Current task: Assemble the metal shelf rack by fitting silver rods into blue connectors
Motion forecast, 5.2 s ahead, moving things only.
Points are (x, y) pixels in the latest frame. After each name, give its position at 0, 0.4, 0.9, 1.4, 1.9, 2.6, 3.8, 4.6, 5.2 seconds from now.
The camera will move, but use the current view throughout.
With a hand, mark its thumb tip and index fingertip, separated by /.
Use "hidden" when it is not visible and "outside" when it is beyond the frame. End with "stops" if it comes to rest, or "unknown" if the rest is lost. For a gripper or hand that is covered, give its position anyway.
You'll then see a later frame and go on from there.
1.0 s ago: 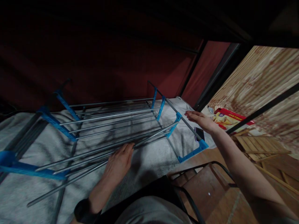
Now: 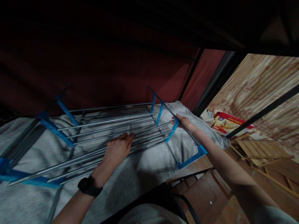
silver metal rod: (112, 147) (114, 148) (113, 149) (113, 149) (113, 148) (109, 146) (128, 138) (133, 136) (134, 136)
left hand: (132, 139)/(133, 135) (134, 141)/(136, 136) (133, 141)/(136, 136) (134, 142)/(136, 137) (133, 142)/(137, 137) (134, 140)/(137, 136) outside (19, 156)/(24, 159) (24, 154)/(26, 158)
right hand: (176, 115)/(171, 119) (175, 115)/(171, 119) (174, 115)/(170, 119) (174, 115)/(169, 119) (174, 115)/(169, 120) (172, 116)/(170, 121) (151, 135)/(150, 136) (154, 134)/(151, 134) (154, 134)/(152, 135)

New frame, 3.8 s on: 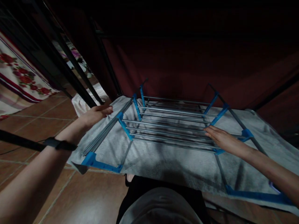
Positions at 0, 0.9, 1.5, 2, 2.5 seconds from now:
silver metal rod: (180, 128) (185, 128) stops
left hand: (114, 109)/(114, 110) (128, 113)/(130, 116) stops

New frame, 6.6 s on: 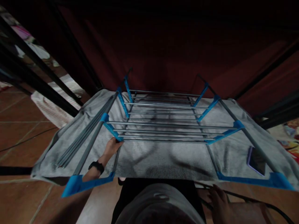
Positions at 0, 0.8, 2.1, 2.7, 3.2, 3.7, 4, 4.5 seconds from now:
right hand: (209, 187)/(212, 184) (168, 147)/(163, 141) (166, 144)/(163, 142) stops

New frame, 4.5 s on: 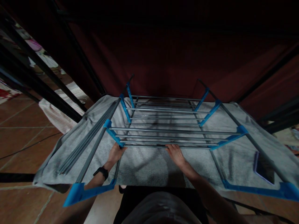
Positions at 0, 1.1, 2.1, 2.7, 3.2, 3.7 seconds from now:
left hand: (126, 146)/(125, 143) (126, 145)/(125, 144) (126, 145)/(122, 148) (126, 145)/(122, 148) unknown
right hand: (167, 149)/(165, 147) (191, 157)/(190, 149) (195, 164)/(193, 155) (195, 164)/(193, 155) (203, 162)/(200, 155) (185, 151)/(180, 145)

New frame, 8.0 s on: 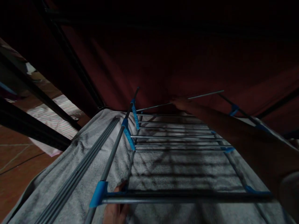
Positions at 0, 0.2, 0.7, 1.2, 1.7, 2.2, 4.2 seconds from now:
silver metal rod: (178, 101) (195, 97) (204, 114) (195, 113) (194, 110) (192, 109) (180, 107)
metal shelf rack with blue connectors: (180, 159) (180, 158) (180, 155) (180, 154) (179, 156) (178, 157) (174, 156)
left hand: (127, 196)/(125, 184) (129, 196)/(127, 190) (129, 192)/(126, 195) (128, 192)/(127, 192) (129, 192)/(127, 194) (128, 192)/(125, 195) (131, 194)/(129, 197)
right hand: (175, 105)/(170, 104) (182, 102)/(178, 101) (189, 113)/(190, 112) (181, 113)/(183, 112) (182, 111)/(182, 110) (182, 110)/(182, 109) (179, 108)/(178, 107)

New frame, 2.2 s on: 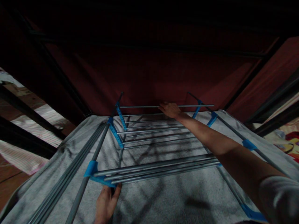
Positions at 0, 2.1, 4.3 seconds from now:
silver metal rod: (166, 106) (159, 106) (155, 106)
left hand: (119, 184)/(116, 188) (121, 184)/(120, 189) (161, 106)/(162, 102)

